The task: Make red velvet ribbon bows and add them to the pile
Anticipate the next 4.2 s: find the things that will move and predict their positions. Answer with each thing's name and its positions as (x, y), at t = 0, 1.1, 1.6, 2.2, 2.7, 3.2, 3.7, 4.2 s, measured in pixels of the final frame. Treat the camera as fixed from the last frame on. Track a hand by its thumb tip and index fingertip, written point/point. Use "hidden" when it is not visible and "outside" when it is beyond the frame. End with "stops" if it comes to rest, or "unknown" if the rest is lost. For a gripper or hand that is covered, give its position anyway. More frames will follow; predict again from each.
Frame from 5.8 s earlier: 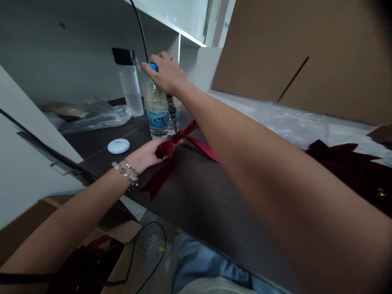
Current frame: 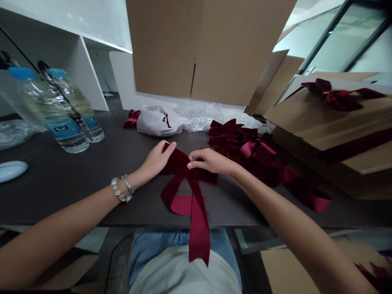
red velvet ribbon bow: (188, 170) (183, 149) (197, 144) (192, 142) (187, 141) (190, 139) stops
right hand: (186, 167)/(193, 167) (203, 128)/(205, 141) (220, 121)/(220, 134) (216, 123)/(216, 134) (209, 140)/(208, 132) (212, 141)/(212, 131) (212, 139)/(212, 129) (214, 139)/(213, 128)

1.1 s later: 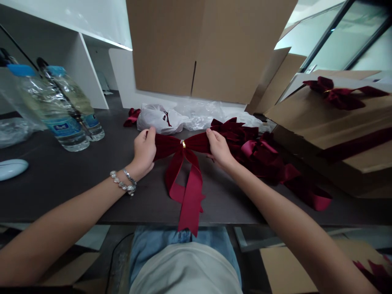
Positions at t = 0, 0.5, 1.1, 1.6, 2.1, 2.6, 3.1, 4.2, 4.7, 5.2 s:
red velvet ribbon bow: (183, 147) (198, 142) (192, 140) (188, 139) (190, 138) (191, 136) (190, 135) (187, 154) (186, 149) (187, 142)
right hand: (203, 127)/(206, 139) (221, 119)/(221, 132) (217, 121)/(217, 132) (210, 138)/(208, 131) (212, 140)/(212, 129) (213, 138)/(213, 128) (214, 137)/(213, 126) (201, 131)/(207, 142) (208, 126)/(210, 139) (213, 120)/(213, 134)

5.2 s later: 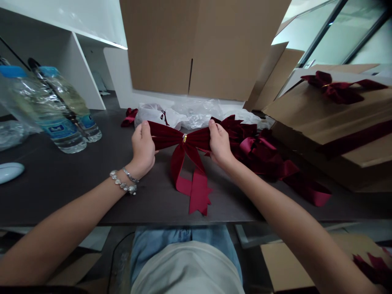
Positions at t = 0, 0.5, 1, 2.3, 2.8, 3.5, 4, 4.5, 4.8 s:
red velvet ribbon bow: (184, 141) (184, 138) (188, 141) (188, 137) (185, 160) (184, 157) stops
left hand: (147, 118)/(152, 130) (143, 117)/(149, 126) (154, 124)/(159, 131) (162, 137)/(161, 127) (165, 155)/(166, 152) (161, 154)/(161, 152) (157, 154)/(157, 153) (160, 162)/(157, 158) (158, 156)/(155, 157)
right hand: (211, 118)/(211, 132) (211, 116)/(211, 129) (212, 122)/(211, 133) (212, 141)/(210, 129) (203, 153)/(199, 153) (206, 153)/(204, 153) (207, 154)/(206, 151) (205, 162)/(204, 157) (205, 157)/(206, 158)

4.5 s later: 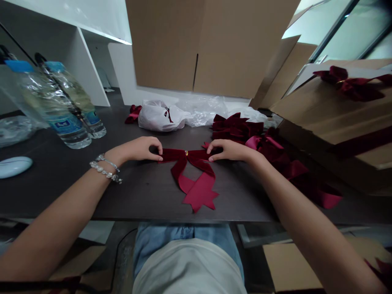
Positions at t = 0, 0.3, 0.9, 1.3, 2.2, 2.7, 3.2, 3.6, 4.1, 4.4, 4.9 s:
red velvet ribbon bow: (186, 155) (186, 155) (186, 155) (186, 154) (190, 129) (191, 148) (129, 115) stops
red velvet ribbon bow: hidden hidden hidden hidden hidden hidden hidden (223, 149) (234, 128) (187, 156) (187, 162)
left hand: (163, 159)/(161, 155) (161, 153)/(159, 154) (160, 153)/(157, 153) (160, 152)/(157, 149) (159, 130)/(157, 123) (164, 133)/(164, 129) (165, 143)/(166, 148) (171, 147)/(171, 153) (179, 151)/(180, 157) (180, 142)/(185, 159) (185, 156)/(188, 149)
right hand: (209, 160)/(208, 155) (209, 155)/(210, 156) (208, 155)/(209, 156) (213, 154)/(209, 153) (219, 128)/(219, 123) (197, 155)/(193, 151) unknown

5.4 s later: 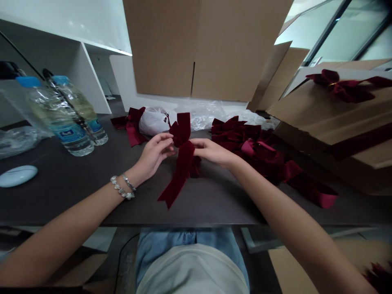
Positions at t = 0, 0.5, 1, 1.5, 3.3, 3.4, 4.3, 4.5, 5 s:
red velvet ribbon bow: (183, 147) (184, 151) (180, 151) (181, 150) (182, 144) (186, 143) (185, 137) stops
left hand: (173, 140)/(172, 138) (180, 142)/(183, 143) (177, 146)/(175, 143) (183, 150)/(182, 140) (162, 130)/(161, 140) (160, 128)/(162, 135) (165, 141)/(164, 127) (164, 141)/(164, 127) (164, 140)/(163, 124)
right hand: (185, 153)/(181, 153) (185, 147)/(185, 142) (184, 148)/(185, 145) (181, 152)/(184, 150) unknown

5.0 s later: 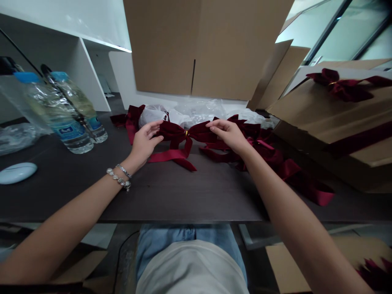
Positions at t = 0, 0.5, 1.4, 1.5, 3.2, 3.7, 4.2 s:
red velvet ribbon bow: (186, 135) (185, 133) (196, 166) (195, 154) hidden (186, 110) (186, 110)
red velvet ribbon bow: hidden hidden hidden hidden hidden (230, 132) (255, 108)
left hand: (164, 138)/(163, 122) (163, 138)/(161, 120) (166, 139)/(168, 133) (164, 138)/(166, 133) (169, 144)/(173, 141) (171, 147)/(176, 144) (172, 148)/(176, 145)
right hand: (210, 128)/(206, 126) (218, 137)/(205, 123) (201, 166)/(200, 167) (199, 155)/(196, 156) unknown

